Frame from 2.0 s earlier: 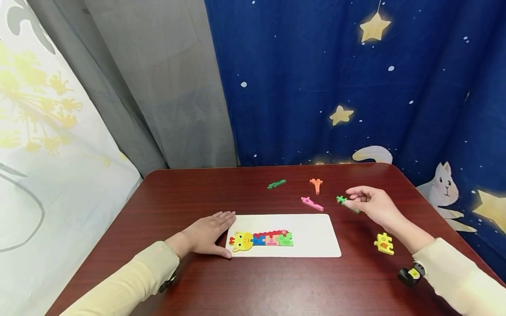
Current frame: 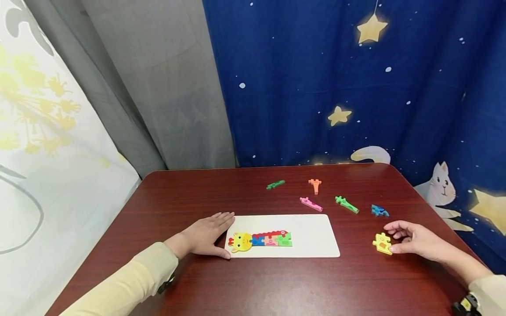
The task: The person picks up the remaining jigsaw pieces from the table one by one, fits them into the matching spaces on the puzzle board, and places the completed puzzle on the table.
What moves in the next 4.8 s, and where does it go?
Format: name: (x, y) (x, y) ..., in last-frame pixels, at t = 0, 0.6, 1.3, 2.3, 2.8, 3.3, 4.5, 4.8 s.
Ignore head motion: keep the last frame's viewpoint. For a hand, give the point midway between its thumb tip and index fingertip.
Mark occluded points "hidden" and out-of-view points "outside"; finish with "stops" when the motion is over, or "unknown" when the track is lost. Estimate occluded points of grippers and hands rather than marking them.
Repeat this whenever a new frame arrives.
yellow jigsaw piece with orange spot: (383, 244) (383, 244) (383, 244) (383, 242) (384, 239) (380, 235) (353, 218) (345, 216)
right hand: (386, 239) (384, 244) (381, 245) (381, 244) (382, 241) (378, 236) (352, 219) (344, 217)

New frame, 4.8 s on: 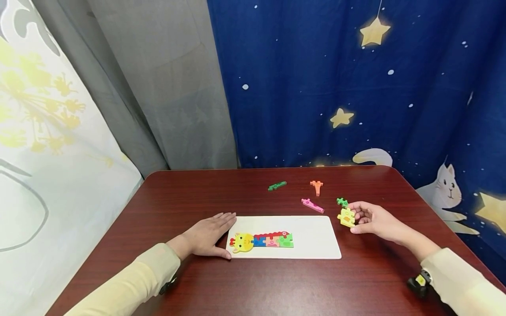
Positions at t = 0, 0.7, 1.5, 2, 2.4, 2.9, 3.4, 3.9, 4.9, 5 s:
yellow jigsaw piece with orange spot: (347, 218) (331, 215) (317, 218) (309, 222) (304, 225) (301, 229) (300, 231) (298, 234) stops
right hand: (346, 219) (330, 217) (315, 220) (307, 224) (303, 228) (299, 231) (297, 234) (295, 236) stops

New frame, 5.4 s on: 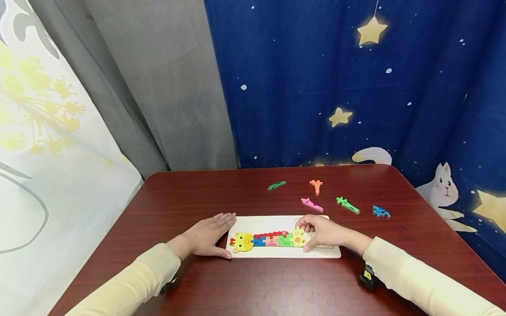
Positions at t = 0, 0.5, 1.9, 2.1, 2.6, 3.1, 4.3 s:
right hand: (296, 241) (296, 242) (296, 242) (296, 242) (296, 242) (296, 240) (305, 220)

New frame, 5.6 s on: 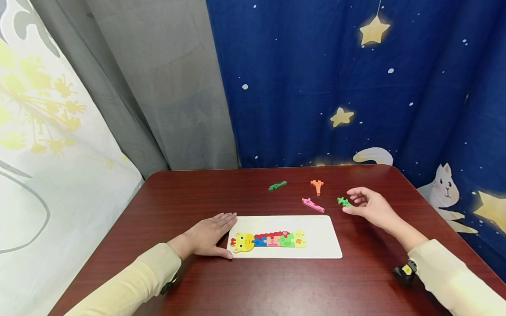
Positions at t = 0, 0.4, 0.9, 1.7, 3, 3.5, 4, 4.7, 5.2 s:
right hand: (342, 202) (356, 200) (372, 201) (385, 213) (380, 217) (381, 216) (381, 213) (379, 210) (376, 208)

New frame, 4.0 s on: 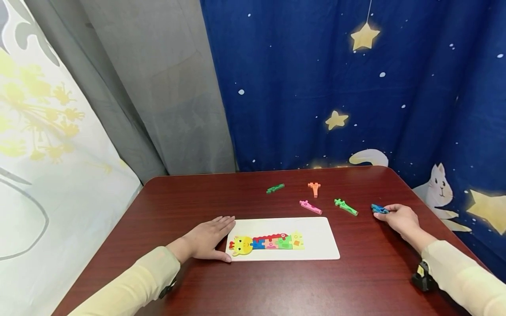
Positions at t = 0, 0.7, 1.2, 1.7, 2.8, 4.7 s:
blue jigsaw piece: (380, 209) (377, 207) (374, 205) (367, 201) (352, 196) (320, 207)
right hand: (377, 213) (375, 210) (372, 208) (366, 202) (350, 198) (317, 207)

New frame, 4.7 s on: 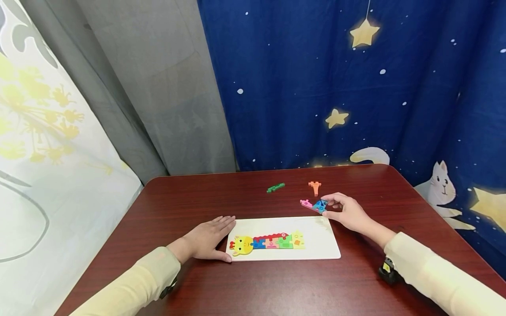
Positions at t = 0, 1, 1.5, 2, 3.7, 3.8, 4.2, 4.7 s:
blue jigsaw piece: (320, 206) (306, 214) (300, 217) (298, 222) stops
right hand: (318, 207) (304, 214) (298, 217) (295, 221) (295, 224) stops

